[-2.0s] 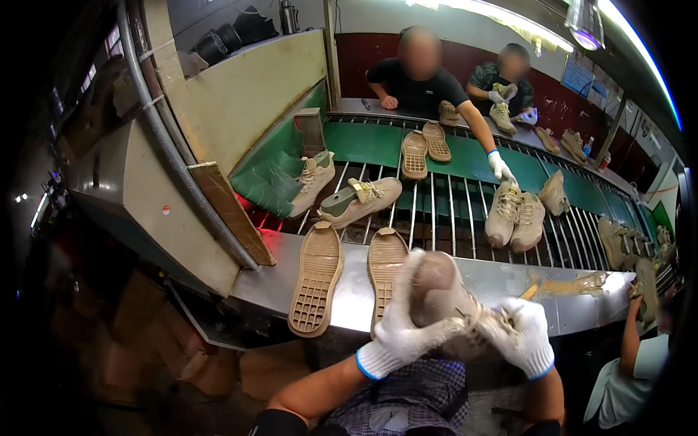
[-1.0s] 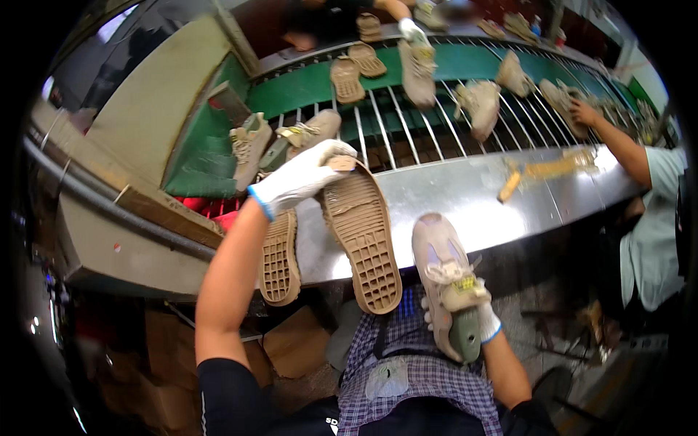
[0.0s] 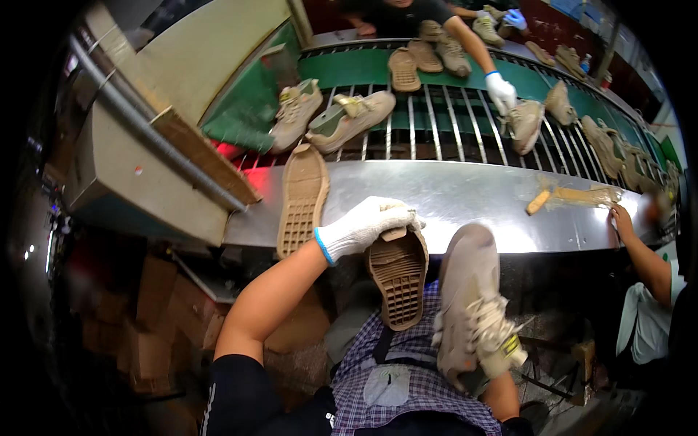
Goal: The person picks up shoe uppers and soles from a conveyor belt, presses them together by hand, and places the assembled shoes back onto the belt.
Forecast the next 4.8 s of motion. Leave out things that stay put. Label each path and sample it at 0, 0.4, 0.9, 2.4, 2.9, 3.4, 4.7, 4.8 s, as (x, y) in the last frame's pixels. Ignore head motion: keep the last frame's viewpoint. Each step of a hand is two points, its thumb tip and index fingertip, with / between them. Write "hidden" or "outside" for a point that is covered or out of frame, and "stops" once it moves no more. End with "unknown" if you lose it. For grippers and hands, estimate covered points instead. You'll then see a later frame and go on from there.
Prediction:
beige laced shoe upper: (472, 305) (453, 332) (452, 325) (437, 319) (456, 328) (477, 311) (458, 326) (455, 326)
tan rubber sole: (397, 272) (447, 254) (459, 250) (457, 252) (453, 256) (473, 244) (446, 271) (437, 274)
left hand: (411, 217)/(417, 225) (462, 209)/(473, 225) (479, 229)/(482, 237) (465, 230)/(466, 237) (491, 244)/(495, 256) (484, 266)/(500, 230) (434, 286)/(465, 248) (430, 274)/(463, 245)
right hand: (489, 308)/(442, 312) (472, 322)/(438, 323) (473, 315)/(443, 311) (472, 318)/(433, 306) (483, 319)/(449, 311) (503, 313)/(447, 313) (525, 235)/(489, 232) (523, 232)/(488, 232)

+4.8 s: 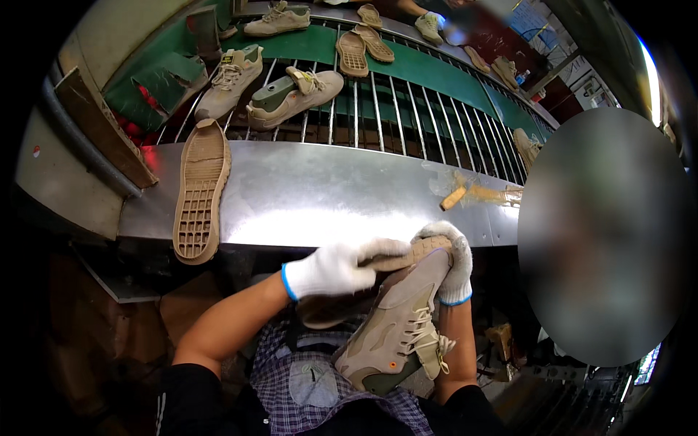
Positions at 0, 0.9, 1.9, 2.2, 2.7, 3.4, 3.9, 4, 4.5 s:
beige laced shoe upper: (395, 325) (370, 306) (325, 298) (328, 301) (327, 297) (330, 300) (322, 305) stops
tan rubber sole: (376, 275) (365, 241) (358, 263) (357, 266) (355, 252) (364, 273) (355, 273) stops
left hand: (368, 274)/(401, 245) (363, 303)/(363, 211) (327, 259)/(339, 220) (331, 258)/(340, 218) (336, 254)/(342, 222) (331, 243)/(342, 216) (347, 242)/(349, 230) (346, 251)/(348, 230) (350, 237)/(347, 207)
right hand: (464, 238)/(424, 232) (419, 233)/(396, 220) (364, 307)/(385, 273) (372, 307)/(392, 281) (357, 248)/(359, 228) (364, 297)/(377, 248) (352, 295)/(364, 245) (351, 298)/(363, 251) (355, 322)/(351, 281)

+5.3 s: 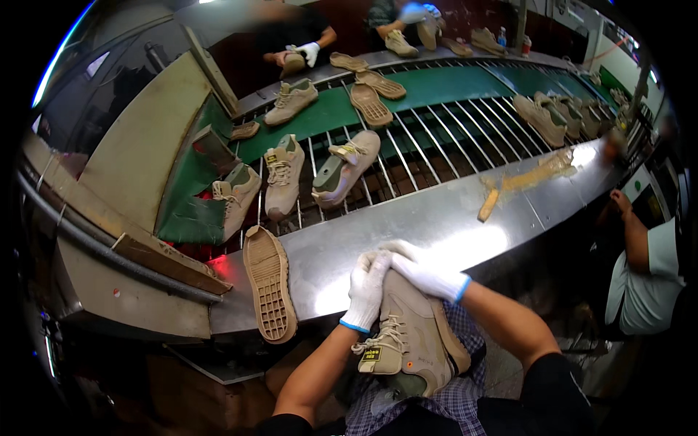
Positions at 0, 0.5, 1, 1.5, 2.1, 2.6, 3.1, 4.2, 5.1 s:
beige laced shoe upper: (412, 336) (367, 356) (327, 275) (330, 230) (315, 237) (316, 249) (326, 227) (355, 216) (314, 220)
tan rubber sole: (447, 327) (385, 326) (333, 235) (364, 201) (354, 199) (375, 196) (357, 195) (381, 184) (336, 203)
left hand: (382, 253)/(387, 254) (351, 262)/(364, 251) (262, 264)/(267, 242) (347, 226)/(298, 179) (326, 238)/(292, 189) (319, 259)/(285, 224) (346, 229)/(304, 203) (381, 231)/(328, 208) (313, 206)/(279, 157)
right hand: (387, 260)/(384, 245) (402, 374)/(369, 329) (426, 273)/(427, 206) (376, 237)/(373, 184) (332, 181)/(308, 146) (433, 158)/(386, 137) (356, 182)/(331, 152) (369, 186)/(357, 172) (349, 219)/(344, 196)

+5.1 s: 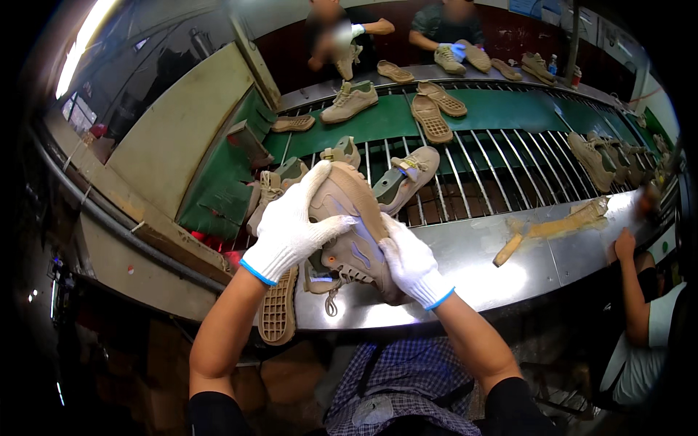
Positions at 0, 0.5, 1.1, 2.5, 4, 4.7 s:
beige laced shoe upper: (347, 238) (352, 233) (434, 311) (393, 355) (380, 350) (474, 220)
tan rubber sole: (373, 223) (378, 213) (463, 272) (426, 354) (415, 346) (502, 218)
left hand: (348, 225)/(320, 165) (353, 228)/(313, 161) (442, 355)/(413, 296) (382, 414)/(398, 415) (365, 399)/(381, 398) (340, 346)/(324, 321)
right hand: (383, 241)/(382, 215) (398, 237)/(393, 215) (497, 319)/(506, 258) (417, 390)/(441, 400) (409, 339)/(401, 321) (512, 209)/(480, 202)

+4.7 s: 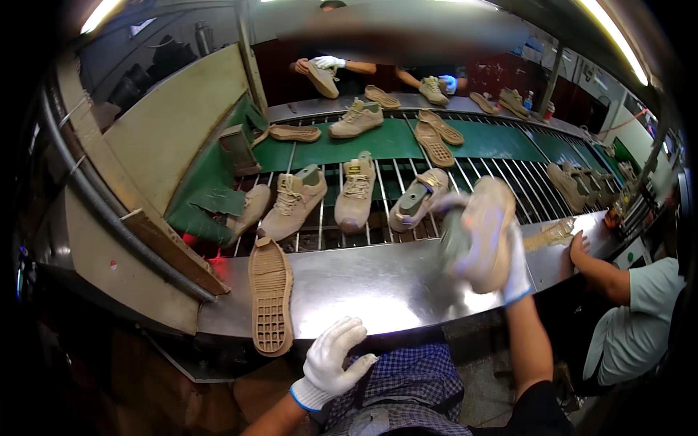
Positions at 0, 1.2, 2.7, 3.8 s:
beige laced shoe upper: (471, 238) (474, 182) stops
tan rubber sole: (497, 234) (489, 185) stops
beige laced shoe upper: (354, 194) (363, 189) (441, 355) (407, 381)
tan rubber sole: (270, 296) (270, 296) (351, 334) (377, 326)
left hand: (374, 356)/(360, 331) (372, 194)/(342, 183) (346, 328)/(381, 271) (397, 294)/(404, 307)
right hand: (513, 224)/(483, 220) (406, 298)/(408, 288) (473, 339)/(414, 348) (442, 369)/(391, 377)

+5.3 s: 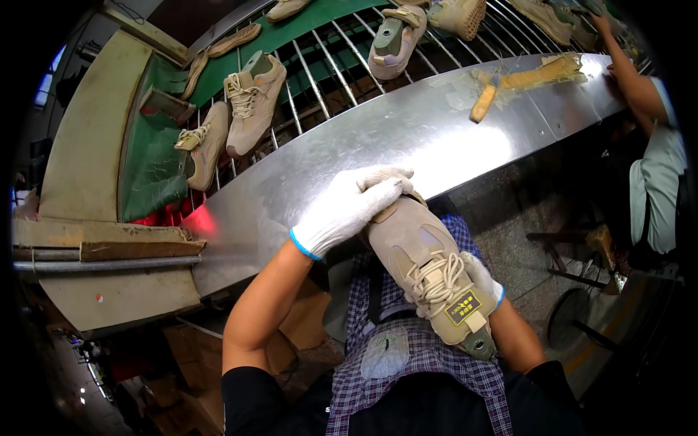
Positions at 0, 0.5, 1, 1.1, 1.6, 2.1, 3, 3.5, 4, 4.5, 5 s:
beige laced shoe upper: (431, 272) (415, 280) (414, 278) (421, 277) (398, 256) (413, 279) (403, 287) (407, 288) (407, 288) (388, 284) (370, 307)
tan rubber sole: (401, 203) (391, 206) (373, 211) (379, 211) (339, 194) (381, 231) (360, 275) (367, 232) (397, 228) (366, 227) (330, 237)
left hand: (398, 187)/(407, 186) (381, 188)/(395, 184) (387, 189)/(407, 188) (390, 196)/(412, 187) (370, 203)/(367, 146) (386, 275)/(361, 235) (385, 189)/(380, 177) (377, 241)/(380, 187) (380, 258)/(391, 207) (388, 288)/(347, 206) (372, 272)/(318, 190)
right hand: (456, 252)/(420, 261) (448, 267)/(413, 266) (443, 263)/(411, 259) (444, 260)/(415, 258) (413, 260)/(401, 256) (408, 230)/(392, 155) (400, 228)/(381, 169) (410, 240)/(393, 172) (419, 234)/(410, 182) (389, 248)/(388, 122) (352, 271)/(322, 214)

